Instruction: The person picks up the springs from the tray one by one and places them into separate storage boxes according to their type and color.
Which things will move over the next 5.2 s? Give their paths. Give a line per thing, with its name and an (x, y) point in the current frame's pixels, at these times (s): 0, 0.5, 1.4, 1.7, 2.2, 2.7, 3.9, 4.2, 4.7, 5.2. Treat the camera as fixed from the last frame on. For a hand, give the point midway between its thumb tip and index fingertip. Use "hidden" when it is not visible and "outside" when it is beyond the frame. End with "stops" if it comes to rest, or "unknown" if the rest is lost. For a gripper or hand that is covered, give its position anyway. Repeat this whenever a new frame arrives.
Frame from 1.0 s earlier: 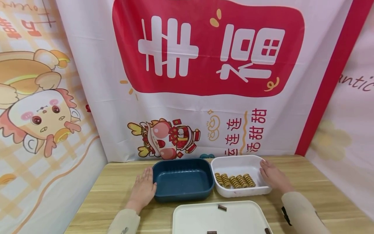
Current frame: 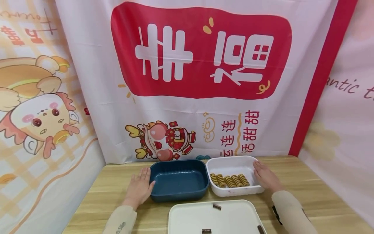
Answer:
small brown spring: (206, 231) (206, 231) (206, 231) (207, 231) (209, 233) (210, 233) (214, 226) (214, 224) (212, 211) (202, 191)
left hand: (150, 174) (154, 169) (203, 229) (204, 231) (206, 232) outside unknown

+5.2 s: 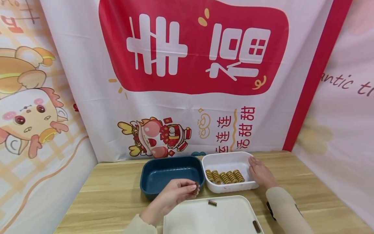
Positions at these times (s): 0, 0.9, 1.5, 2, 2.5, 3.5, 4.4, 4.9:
small brown spring: (198, 189) (184, 171) (169, 169) hidden hidden hidden (160, 185) (160, 185)
left hand: (195, 185) (183, 169) (168, 169) (156, 175) (154, 175) (162, 176) (204, 192) (212, 204)

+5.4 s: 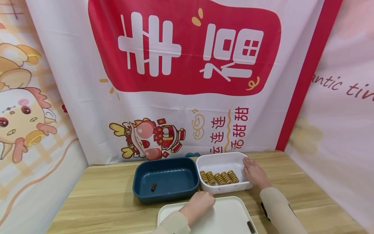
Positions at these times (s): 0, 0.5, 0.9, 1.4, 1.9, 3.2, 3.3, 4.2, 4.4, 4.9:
small brown spring: hidden hidden hidden hidden (212, 211) (204, 185) (203, 183) (181, 172) (171, 177) (162, 182)
left hand: (206, 203) (206, 204) (206, 204) (205, 205) (212, 209) (202, 180) (201, 178) (178, 168) (170, 173) (159, 181)

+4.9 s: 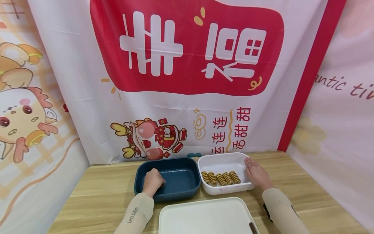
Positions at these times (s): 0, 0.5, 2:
left hand: (160, 181) (157, 179) (168, 179)

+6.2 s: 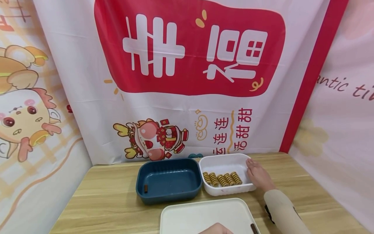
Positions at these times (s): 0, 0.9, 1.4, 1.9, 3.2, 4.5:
small brown spring: hidden (214, 205) (202, 192) (182, 178) hidden hidden
left hand: outside (213, 204) (199, 190) (180, 178) (159, 179) (161, 178)

